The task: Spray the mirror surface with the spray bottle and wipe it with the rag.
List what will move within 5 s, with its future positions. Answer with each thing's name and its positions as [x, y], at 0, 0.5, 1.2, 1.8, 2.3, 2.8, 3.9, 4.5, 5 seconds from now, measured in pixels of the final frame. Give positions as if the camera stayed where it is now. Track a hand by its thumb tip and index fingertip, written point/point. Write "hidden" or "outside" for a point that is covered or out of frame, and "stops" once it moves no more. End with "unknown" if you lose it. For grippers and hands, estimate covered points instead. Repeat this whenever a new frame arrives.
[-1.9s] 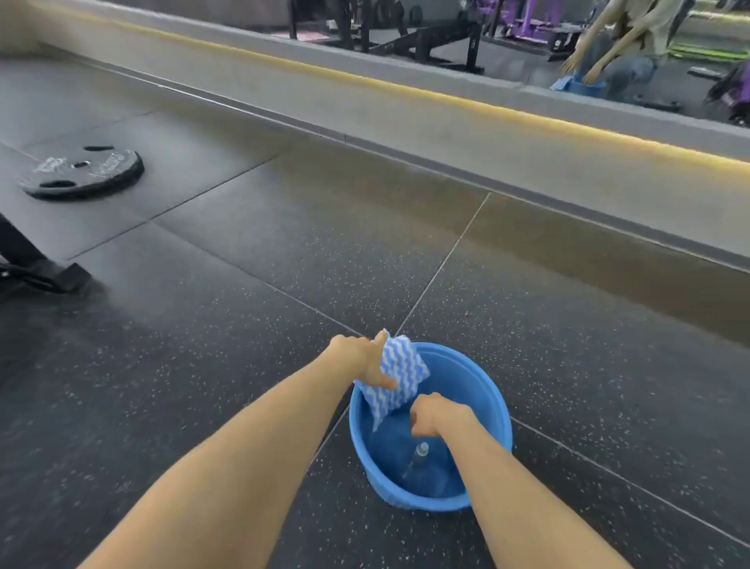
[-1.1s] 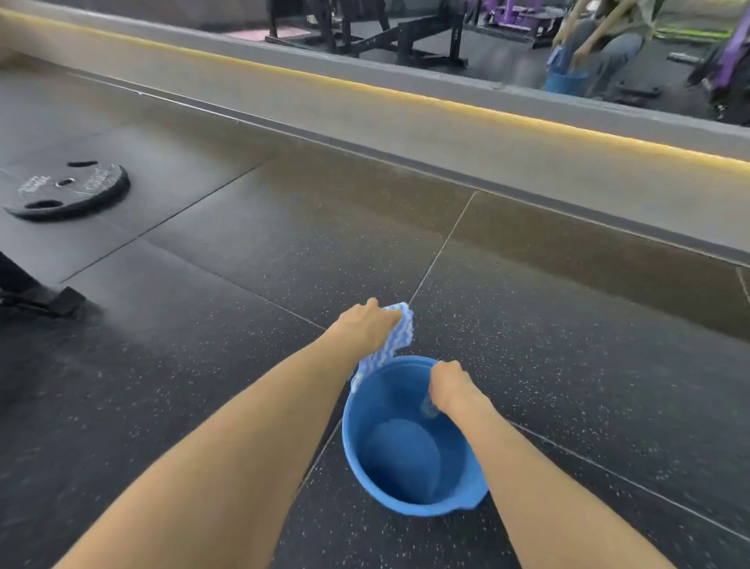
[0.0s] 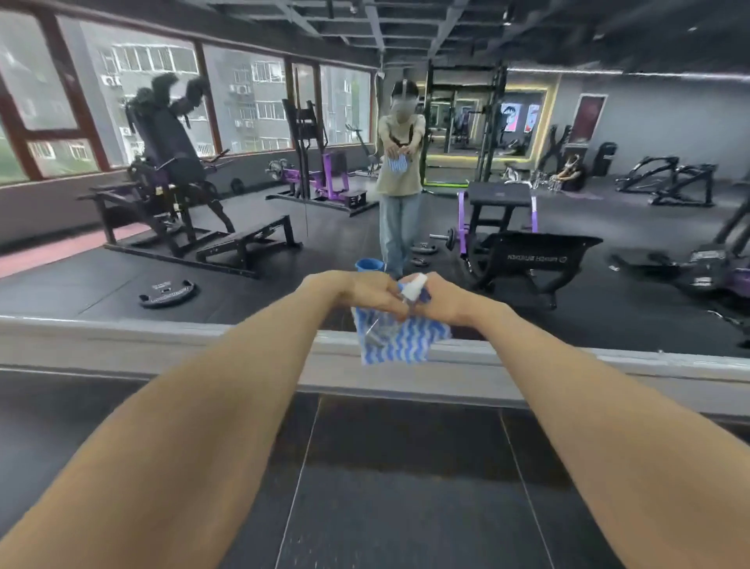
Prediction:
blue and white zigzag rag: [400, 332] [520, 236] [607, 165] [710, 136] outside outside outside stops
small clear spray bottle: [394, 312] [513, 215] [619, 145] [748, 140] outside outside outside outside outside
left hand: [404, 316]/[391, 324] [532, 210]/[511, 217] [621, 138]/[607, 153] [706, 123]/[715, 126] outside outside outside outside outside
right hand: [401, 316]/[397, 297] [519, 213]/[531, 209] [606, 150]/[610, 150] [736, 140]/outside outside outside outside outside outside

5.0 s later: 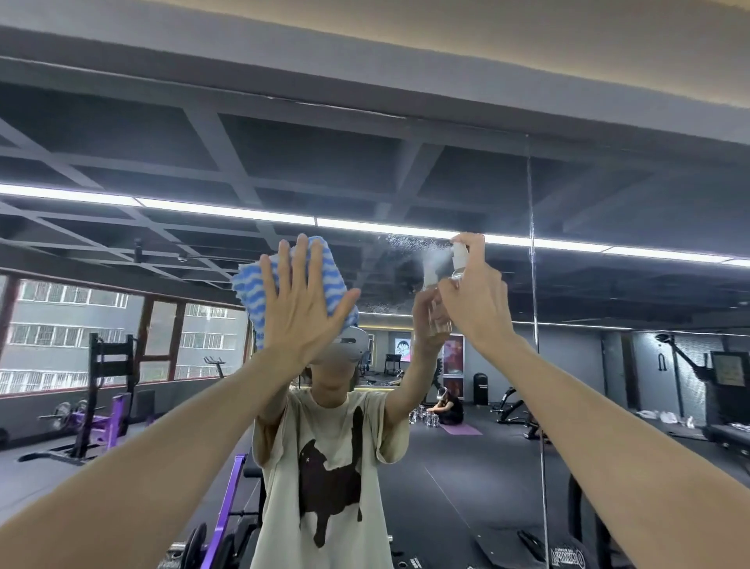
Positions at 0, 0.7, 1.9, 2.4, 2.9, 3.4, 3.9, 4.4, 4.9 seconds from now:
blue and white zigzag rag: [298, 291] [393, 272] [404, 183] [414, 284] [425, 286] [516, 264] [494, 207] [433, 227] [420, 218]
small clear spray bottle: [461, 284] [431, 244] [315, 161] [363, 199] [352, 220] [405, 209] [362, 204] [300, 215] [228, 249]
left hand: [351, 288]/[311, 244] [426, 208]/[445, 248] [333, 142]/[328, 116] [375, 179]/[370, 149] [367, 197]/[363, 170] [421, 192]/[427, 160] [386, 188]/[371, 155] [317, 191]/[314, 160] [244, 237]/[243, 204]
right hand: [447, 270]/[458, 239] [417, 233]/[433, 223] [385, 173]/[391, 141] [389, 299]/[381, 262] [403, 296]/[394, 263] [499, 252]/[507, 235] [470, 197]/[488, 170] [407, 222]/[418, 191] [391, 211]/[398, 183]

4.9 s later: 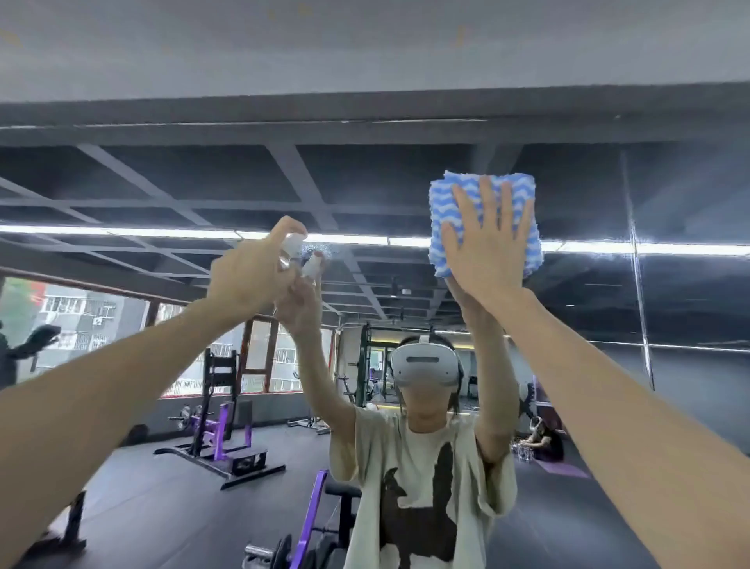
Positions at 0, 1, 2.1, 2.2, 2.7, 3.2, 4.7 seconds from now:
blue and white zigzag rag: [485, 226] [295, 184] [411, 297] [413, 280] [309, 281] [383, 327] [595, 414]
small clear spray bottle: [285, 270] [182, 251] [261, 356] [257, 358] [184, 310] [234, 330] [454, 336]
left hand: [299, 258]/[299, 225] [205, 246]/[200, 205] [261, 347]/[280, 309] [259, 351]/[276, 312] [202, 314]/[197, 267] [241, 332]/[251, 280] [453, 336]/[467, 284]
right hand: [450, 221]/[459, 190] [263, 199]/[250, 159] [376, 294]/[387, 260] [377, 272]/[386, 240] [281, 300]/[274, 274] [352, 337]/[346, 298] [552, 409]/[554, 364]

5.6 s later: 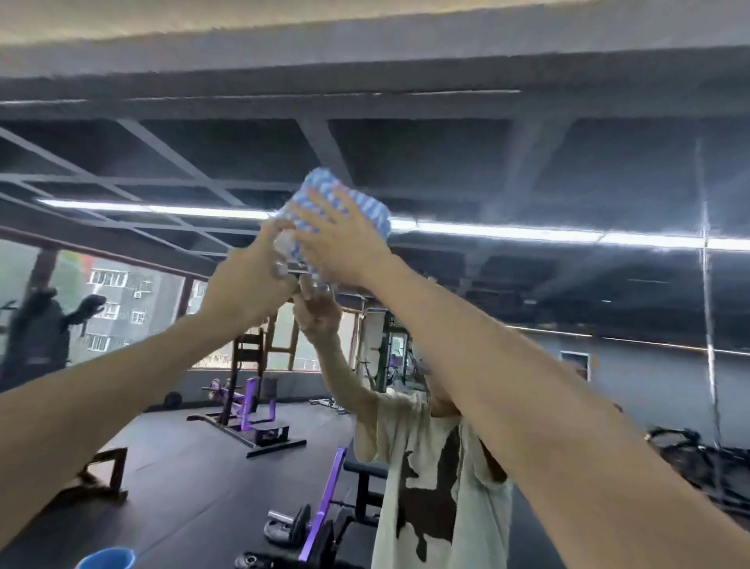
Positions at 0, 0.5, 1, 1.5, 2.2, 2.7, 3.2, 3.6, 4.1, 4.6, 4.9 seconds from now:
blue and white zigzag rag: [333, 218] [276, 180] [303, 344] [434, 371] [344, 310] [356, 360] [381, 409] [383, 262] [296, 208] [571, 214] [383, 241]
small clear spray bottle: [279, 267] [221, 265] [214, 302] [279, 434] [191, 451] [208, 419] [253, 382] [244, 334] [216, 259] [287, 255] [377, 252]
left hand: [286, 273]/[290, 221] [230, 271]/[234, 224] [217, 317]/[235, 259] [277, 440]/[303, 388] [208, 459]/[210, 399] [230, 438]/[233, 374] [265, 402]/[274, 340] [256, 348]/[264, 291] [229, 266]/[240, 211] [295, 272]/[305, 214] [395, 246]/[398, 207]
right hand: [308, 248]/[287, 217] [244, 195]/[228, 173] [285, 371]/[272, 345] [400, 379]/[394, 336] [323, 321]/[316, 276] [324, 381]/[314, 337] [365, 425]/[339, 379] [339, 270]/[344, 228] [257, 219]/[259, 185] [538, 200]/[552, 166] [373, 266]/[364, 236]

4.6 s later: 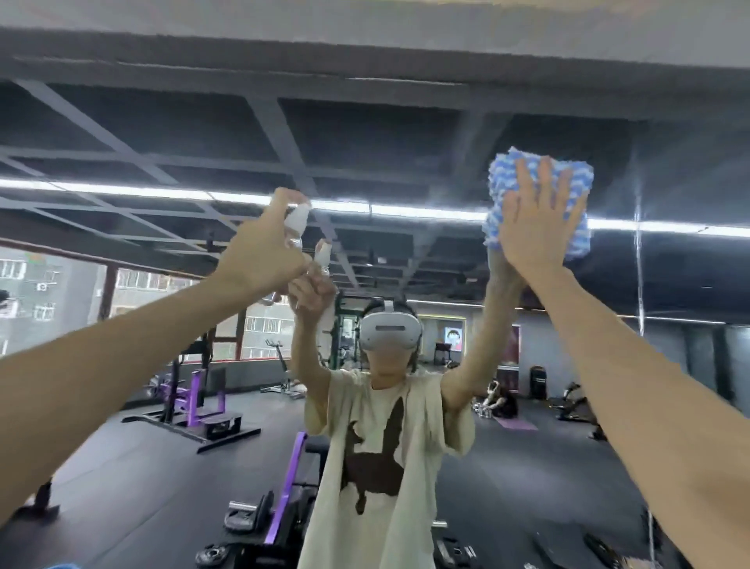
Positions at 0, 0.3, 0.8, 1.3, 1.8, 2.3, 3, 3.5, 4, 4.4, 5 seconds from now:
blue and white zigzag rag: [539, 204] [375, 228] [543, 291] [597, 178] [483, 172] [413, 152] [347, 219] [324, 251] [338, 255] stops
small clear spray bottle: [289, 243] [380, 239] [482, 260] [457, 248] [383, 266] [266, 237] [229, 241] [322, 241] [379, 244] [384, 263] [482, 311]
left hand: [298, 260]/[305, 202] [397, 234]/[399, 196] [503, 258]/[499, 209] [477, 253]/[477, 199] [391, 272]/[398, 225] [278, 251]/[285, 192] [248, 259]/[250, 198] [336, 243]/[316, 203] [366, 235]/[360, 228] [366, 240]/[355, 230] [370, 255]/[356, 231]
right hand: [514, 191]/[523, 161] [367, 252]/[356, 223] [515, 302]/[504, 263] [562, 175]/[571, 135] [446, 177]/[449, 136] [379, 152]/[386, 109] [308, 225]/[317, 185] [329, 232]/[326, 217] [401, 243]/[391, 227] [371, 246]/[381, 250] [463, 308]/[471, 257]

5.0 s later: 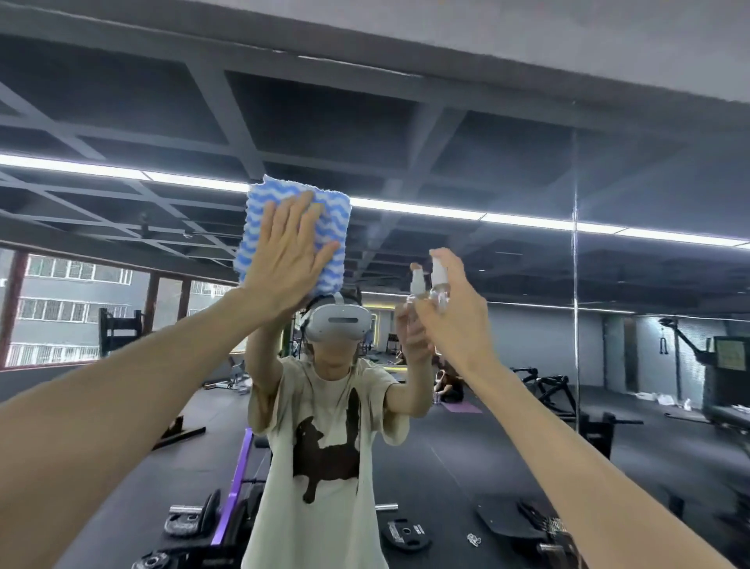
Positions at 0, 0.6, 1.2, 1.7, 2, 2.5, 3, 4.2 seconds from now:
blue and white zigzag rag: [293, 237] [395, 257] [501, 326] [554, 293] [469, 211] [367, 254] [415, 366] [492, 262]
small clear spray bottle: [441, 298] [532, 323] [604, 310] [647, 317] [627, 321] [573, 384] [559, 413] [617, 328]
left hand: [331, 242]/[316, 217] [439, 282]/[439, 231] [522, 366]/[544, 335] [585, 328]/[598, 294] [506, 222]/[497, 186] [405, 264]/[399, 217] [438, 398]/[463, 360] [529, 287]/[539, 251]
right hand: [423, 296]/[431, 246] [512, 314]/[531, 274] [576, 297]/[607, 268] [623, 305]/[649, 278] [598, 313]/[624, 279] [543, 391]/[564, 342] [534, 420]/[553, 368] [592, 325]/[621, 285]

